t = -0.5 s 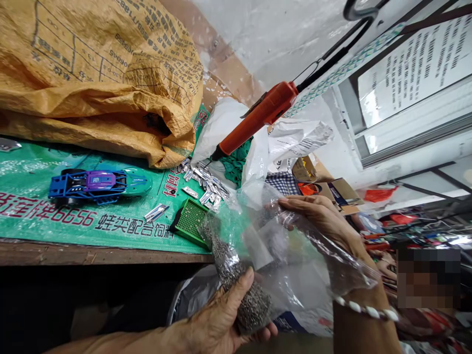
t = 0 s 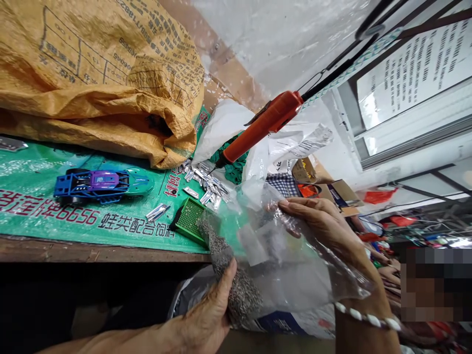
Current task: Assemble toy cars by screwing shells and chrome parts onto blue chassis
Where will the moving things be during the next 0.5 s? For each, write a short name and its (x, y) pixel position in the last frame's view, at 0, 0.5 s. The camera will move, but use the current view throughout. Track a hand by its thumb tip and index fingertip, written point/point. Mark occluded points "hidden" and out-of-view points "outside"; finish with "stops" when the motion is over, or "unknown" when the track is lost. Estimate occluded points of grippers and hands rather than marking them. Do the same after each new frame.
clear plastic bag of screws: (273, 259) (276, 270)
left hand: (236, 258)/(257, 267) (236, 279)/(243, 271)

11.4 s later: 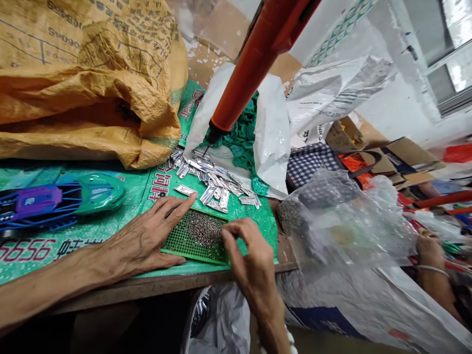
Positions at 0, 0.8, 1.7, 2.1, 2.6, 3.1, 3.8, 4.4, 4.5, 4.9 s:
green perforated screw tray: (196, 237) (198, 232) (208, 239) (198, 230) (196, 241) (200, 240) (200, 250) (202, 245) stops
left hand: (180, 248)/(195, 195) (183, 242)/(190, 183) (190, 266)/(183, 176) (183, 250)/(189, 174) (185, 256)/(193, 183) (193, 257)/(196, 189) (187, 264)/(200, 196) (191, 257)/(206, 203) stops
right hand: (223, 230)/(219, 236) (240, 227)/(236, 212) (245, 234)/(242, 216) (239, 228)/(237, 209) (242, 242)/(234, 222) (243, 242)/(232, 224) (244, 248)/(233, 227) (228, 257)/(223, 265) (227, 256)/(223, 264) (231, 256)/(229, 268)

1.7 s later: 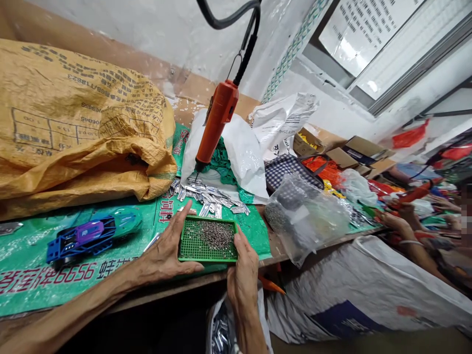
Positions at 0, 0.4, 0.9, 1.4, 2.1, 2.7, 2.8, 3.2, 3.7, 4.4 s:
green perforated screw tray: (209, 240) (200, 235) (200, 243) (204, 243) (204, 250) stops
left hand: (199, 262)/(184, 197) (192, 252)/(189, 194) (194, 254)/(192, 200) (200, 256)/(194, 205) (197, 263)/(198, 210) (199, 262)/(203, 214) (199, 262)/(204, 214) (198, 262)/(202, 216) stops
right hand: (234, 231)/(233, 221) (229, 227)/(228, 216) (233, 237)/(228, 227) (234, 237)/(226, 229) (236, 242)/(228, 231) (228, 255)/(225, 263) (227, 255)/(225, 263) (231, 255)/(231, 266) (234, 255)/(230, 263) (238, 243)/(243, 252)

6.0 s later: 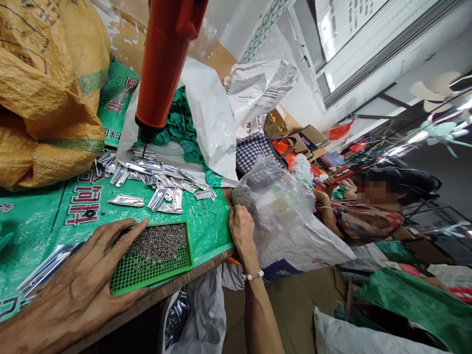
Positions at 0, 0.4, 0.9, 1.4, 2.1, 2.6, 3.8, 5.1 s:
green perforated screw tray: (152, 258) (152, 257) (153, 256) (154, 255) (153, 256) (148, 258) (153, 259) (147, 271)
left hand: (138, 270)/(148, 221) (137, 270)/(148, 222) (138, 269)/(148, 221) (136, 270)/(148, 222) (139, 270)/(149, 222) (136, 266)/(142, 215) (138, 278)/(139, 214) (148, 290)/(138, 217)
right hand: (225, 212)/(231, 207) (232, 212)/(231, 212) (219, 211)/(214, 213) (198, 210)/(197, 214) (229, 221)/(225, 222) (194, 236)/(187, 252) (195, 247)/(190, 239) (181, 256)/(176, 244)

